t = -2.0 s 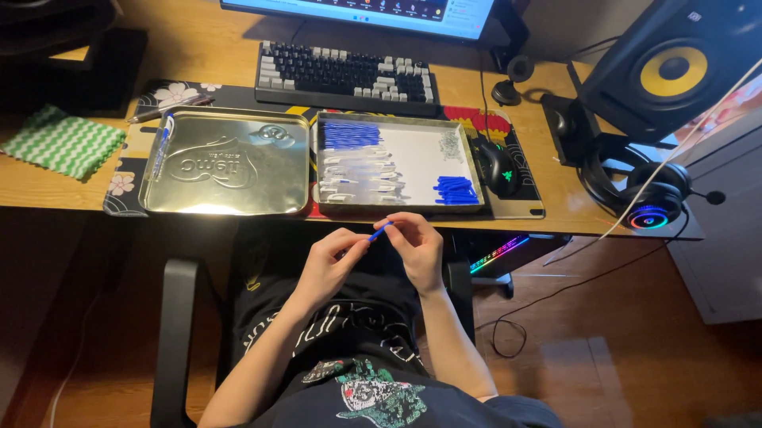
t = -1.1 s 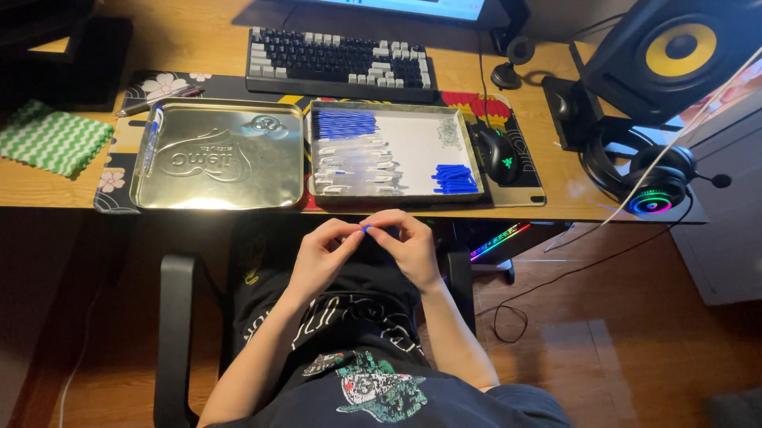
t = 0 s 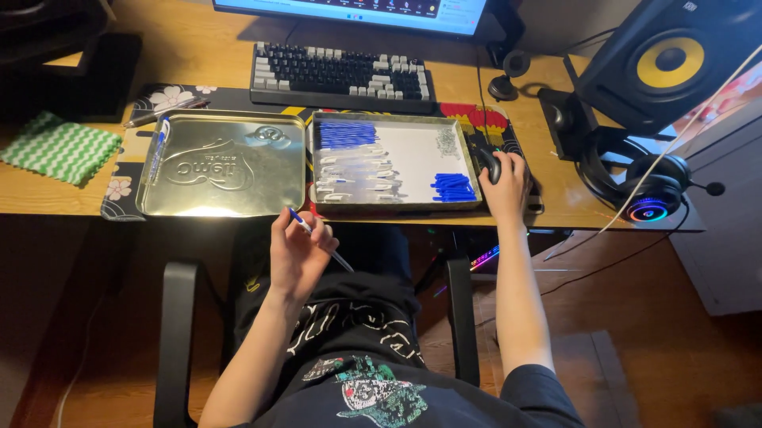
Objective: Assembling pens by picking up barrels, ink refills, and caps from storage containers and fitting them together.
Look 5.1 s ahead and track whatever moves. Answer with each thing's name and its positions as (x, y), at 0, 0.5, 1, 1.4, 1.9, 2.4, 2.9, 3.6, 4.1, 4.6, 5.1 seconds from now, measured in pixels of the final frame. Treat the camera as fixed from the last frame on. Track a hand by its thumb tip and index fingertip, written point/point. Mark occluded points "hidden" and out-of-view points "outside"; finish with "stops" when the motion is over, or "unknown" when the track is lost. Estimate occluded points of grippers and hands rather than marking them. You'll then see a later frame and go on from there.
clear pen with white clip: (323, 243) (320, 244) (322, 246) (324, 246) (332, 248) (333, 245) (335, 241) (339, 244) (336, 247) (277, 225) (196, 177)
blue pen plunger cap: (294, 214) (290, 219) (289, 222) (293, 223) (300, 225) (296, 223) (294, 221) (294, 227) (312, 211) (281, 182) hidden
black computer mouse: (489, 164) (498, 169) (498, 172) (499, 172) (501, 172) (513, 163) (516, 157) stops
left hand: (282, 207)/(309, 223) (280, 207)/(302, 233) (284, 212)/(308, 215) (289, 216)/(308, 208) (295, 216)/(311, 207) (292, 214)/(311, 207) (284, 209)/(308, 209) (289, 212)/(310, 211) (322, 219)/(331, 207) (279, 203)/(291, 190) (183, 154)/(184, 150)
right hand: (486, 170)/(494, 154) (493, 175)/(503, 160) (494, 179)/(504, 166) (496, 179)/(506, 166) (496, 178)/(506, 165) (503, 171)/(513, 156) (507, 163)/(518, 147) (502, 161)/(516, 146) (499, 156)/(519, 144) (508, 154)/(523, 149) (516, 155)/(530, 151)

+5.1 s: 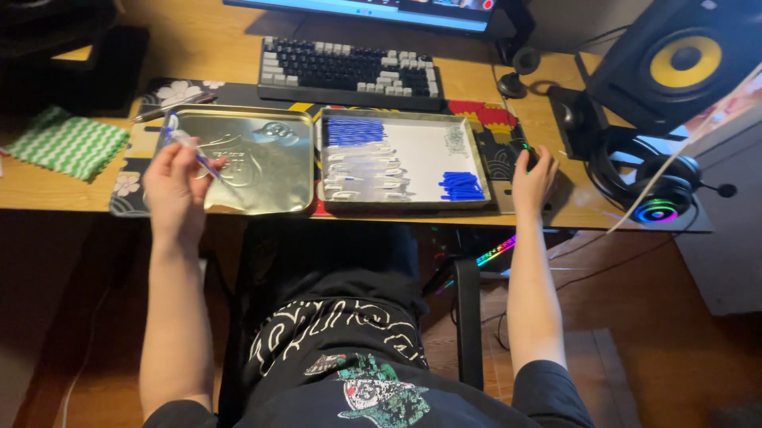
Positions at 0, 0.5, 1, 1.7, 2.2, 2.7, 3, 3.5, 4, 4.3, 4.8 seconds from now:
clear pen with white clip: (210, 168) (227, 152) (190, 145) (172, 140) (171, 146) stops
clear pen barrel with white clip: hidden hidden hidden hidden hidden hidden (375, 159) (362, 231) (371, 242) stops
left hand: (192, 145)/(193, 142) (214, 166)/(210, 159) (180, 162)/(178, 160) (171, 158)/(164, 157) (192, 154)/(184, 147) (321, 215)/(328, 203) (323, 215)/(330, 205) (327, 209)/(355, 216) (376, 249)/(379, 239) stops
right hand: (525, 151)/(539, 147) (530, 150)/(541, 146) (531, 149)/(538, 146) (508, 158)/(518, 142) (520, 145)/(530, 133) (412, 170)/(408, 164) (398, 166)/(394, 157) (388, 207)/(382, 201) (454, 131)/(452, 131) (454, 151)/(454, 162) (438, 151)/(433, 153)

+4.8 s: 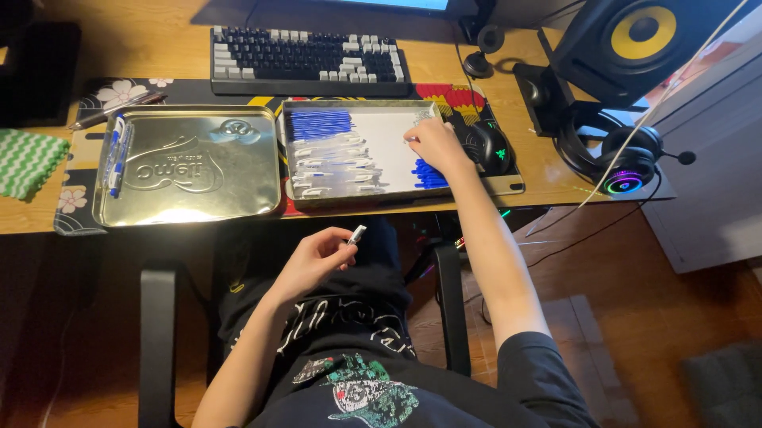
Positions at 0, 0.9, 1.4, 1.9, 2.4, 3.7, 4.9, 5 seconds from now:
clear pen barrel with white clip: (351, 241) (327, 226) (326, 227) (330, 226) (327, 227) (321, 229) (320, 237) (321, 237)
blue ink refill: hidden hidden hidden hidden hidden (387, 176) (365, 212) (361, 215)
left hand: (355, 250)/(358, 238) (338, 231)/(334, 218) (335, 228)/(331, 218) (339, 231)/(334, 220) (335, 232)/(331, 220) (326, 229)/(331, 211) (338, 233)/(337, 226) (338, 233)/(337, 225)
right hand: (410, 141)/(405, 142) (344, 210)/(338, 206) (340, 213)/(338, 211) (338, 150)/(342, 157) (327, 131)/(329, 128) (381, 180)/(381, 181) (377, 202)/(387, 191) (381, 202)/(381, 197)

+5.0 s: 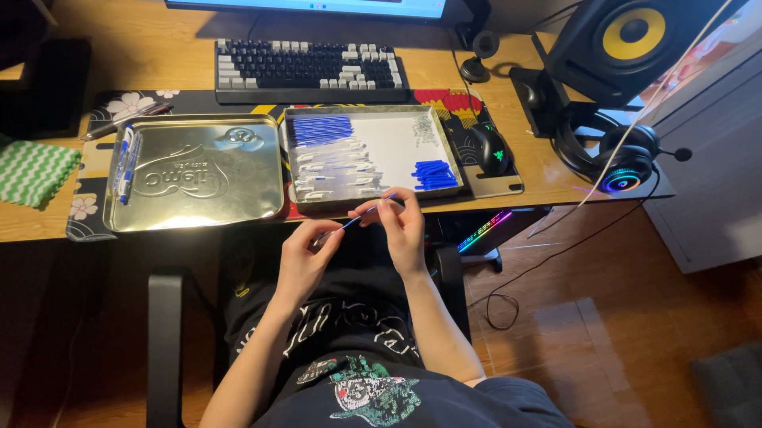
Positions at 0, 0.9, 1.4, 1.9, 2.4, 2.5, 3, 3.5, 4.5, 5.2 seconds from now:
clear pen barrel with white clip: (325, 237) (322, 229) (324, 229) (323, 229) (327, 237) (329, 239) (339, 245) (340, 245) (332, 238) (334, 240)
blue pen plunger cap: hidden hidden hidden (427, 164) (392, 195) (379, 208) (360, 222) (360, 224) (350, 223) (346, 234)
left hand: (342, 233)/(341, 225) (334, 230)/(330, 207) (336, 230)/(336, 211) (336, 230)/(338, 211) (344, 234)/(348, 220) (349, 238)/(352, 222) (355, 242)/(357, 229) (355, 242)/(357, 231) (344, 236)/(346, 227) (350, 239)/(350, 226)
right hand: (383, 201)/(383, 196) (419, 178)/(422, 169) (420, 174)/(428, 171) (426, 169)/(432, 175) (395, 169)/(387, 178) (387, 182)/(382, 189) (368, 199)/(365, 205) (366, 204)/(363, 211) (350, 220)/(352, 206) (350, 236)/(351, 232)

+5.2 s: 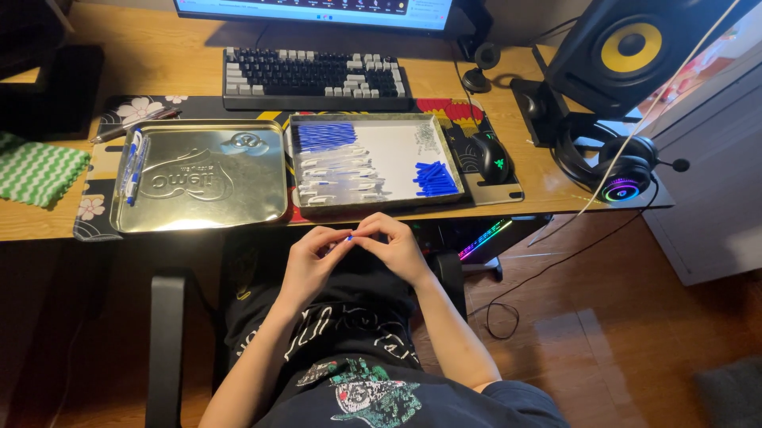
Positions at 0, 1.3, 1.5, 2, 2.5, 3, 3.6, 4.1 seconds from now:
blue pen plunger cap: (349, 238) (365, 238) (366, 241) (374, 235) (374, 229) (373, 234) (374, 229) (373, 227)
left hand: (352, 243)/(353, 230) (334, 242)/(335, 239) (336, 242)/(335, 239) (345, 249)/(347, 233) (345, 246)/(350, 239) (343, 243)/(345, 237) (347, 242)/(347, 231) (340, 237)/(343, 231)
right hand: (352, 240)/(354, 236) (367, 234)/(352, 235) (367, 236)/(355, 238) (381, 220)/(360, 225) (388, 217)/(363, 219) (375, 227)/(355, 231) (376, 220)/(358, 224) (378, 217)/(351, 220)

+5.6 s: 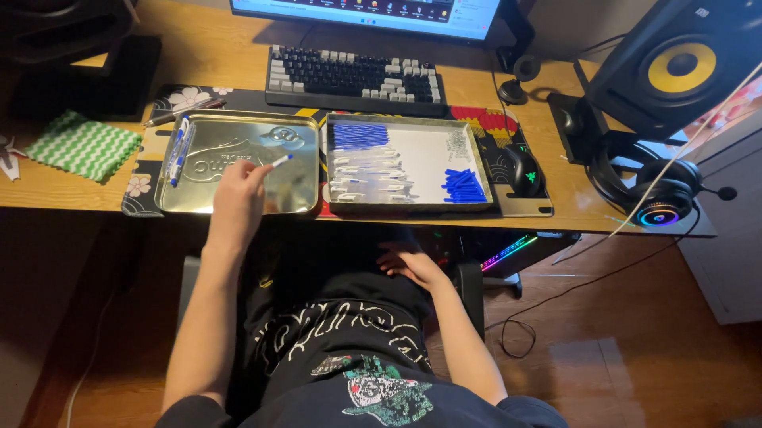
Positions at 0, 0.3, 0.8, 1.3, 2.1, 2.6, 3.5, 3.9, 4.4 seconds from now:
clear pen barrel with white clip: (262, 170) (248, 165) (199, 151) (189, 143) (192, 139) (192, 137) (193, 151) stops
blue pen plunger cap: (290, 156) (267, 148) (208, 132) (193, 127) (197, 123) stops
clear pen barrel with white clip: hidden hidden hidden hidden hidden hidden (380, 186) (356, 220) (367, 228)
left hand: (259, 180)/(269, 172) (246, 181)/(250, 183) (209, 159)/(204, 167) (201, 158)/(193, 162) (210, 154)/(197, 152) (212, 152)/(194, 142) (356, 224)/(356, 207) (356, 228)/(352, 198) (369, 238)/(370, 218)
right hand: (390, 248)/(381, 246) (390, 250)/(380, 246) (390, 252)/(380, 247) (389, 252)/(380, 249) (388, 250)/(378, 248) (402, 238)/(390, 241) (400, 192)/(400, 184) (392, 214)/(388, 210) (390, 210)/(386, 206)

